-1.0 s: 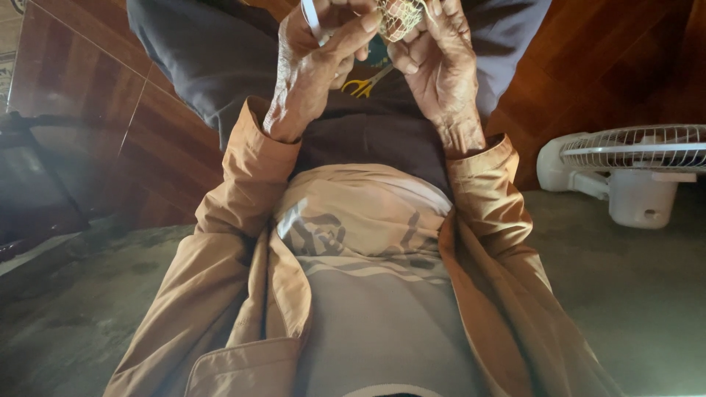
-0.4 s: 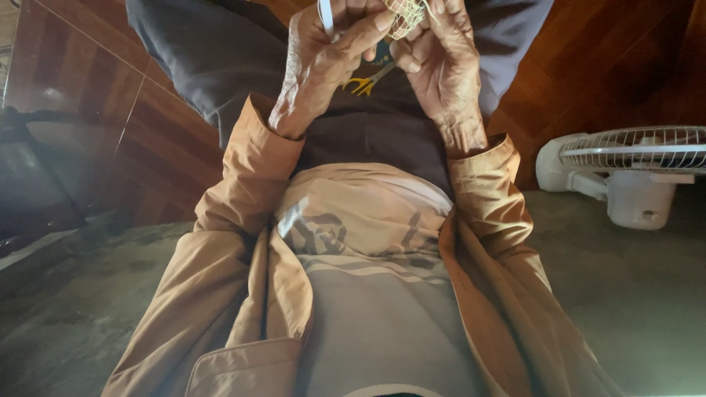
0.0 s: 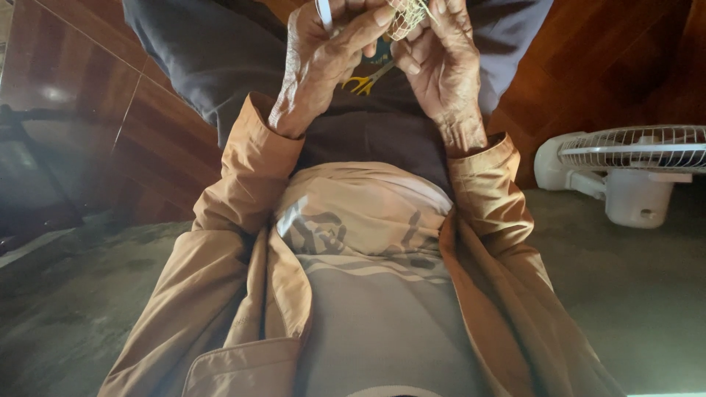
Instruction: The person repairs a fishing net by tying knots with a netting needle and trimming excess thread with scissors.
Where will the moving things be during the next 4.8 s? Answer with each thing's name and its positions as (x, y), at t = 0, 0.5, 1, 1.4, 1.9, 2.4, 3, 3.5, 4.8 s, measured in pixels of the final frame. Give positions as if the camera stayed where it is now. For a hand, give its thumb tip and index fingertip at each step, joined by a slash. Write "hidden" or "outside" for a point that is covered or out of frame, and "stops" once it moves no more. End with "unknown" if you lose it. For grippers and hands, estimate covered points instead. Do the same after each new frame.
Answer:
right hand: (436, 11)/outside (443, 9)/outside (418, 12)/outside (418, 11)/outside (419, 12)/outside (415, 13)/(415, 2) (416, 14)/(418, 8) (418, 14)/(418, 3) (415, 16)/(411, 12)

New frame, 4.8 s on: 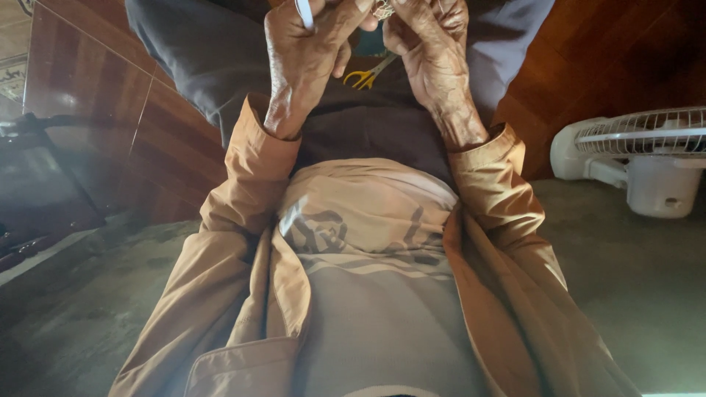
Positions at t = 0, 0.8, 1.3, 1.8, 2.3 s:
pale fishing net: (383, 9) (378, 8) (377, 12) (376, 18) (375, 21)
white plastic netting needle: (303, 12) (294, 15) (294, 20) (303, 33) (312, 51)
left hand: outside (348, 5)/(351, 0) (346, 12)/(347, 7) (360, 21)/(353, 11) (363, 29)/(357, 19)
right hand: (404, 2)/outside (406, 2)/outside (405, 3)/(400, 1) (399, 9)/outside (389, 13)/(391, 0)

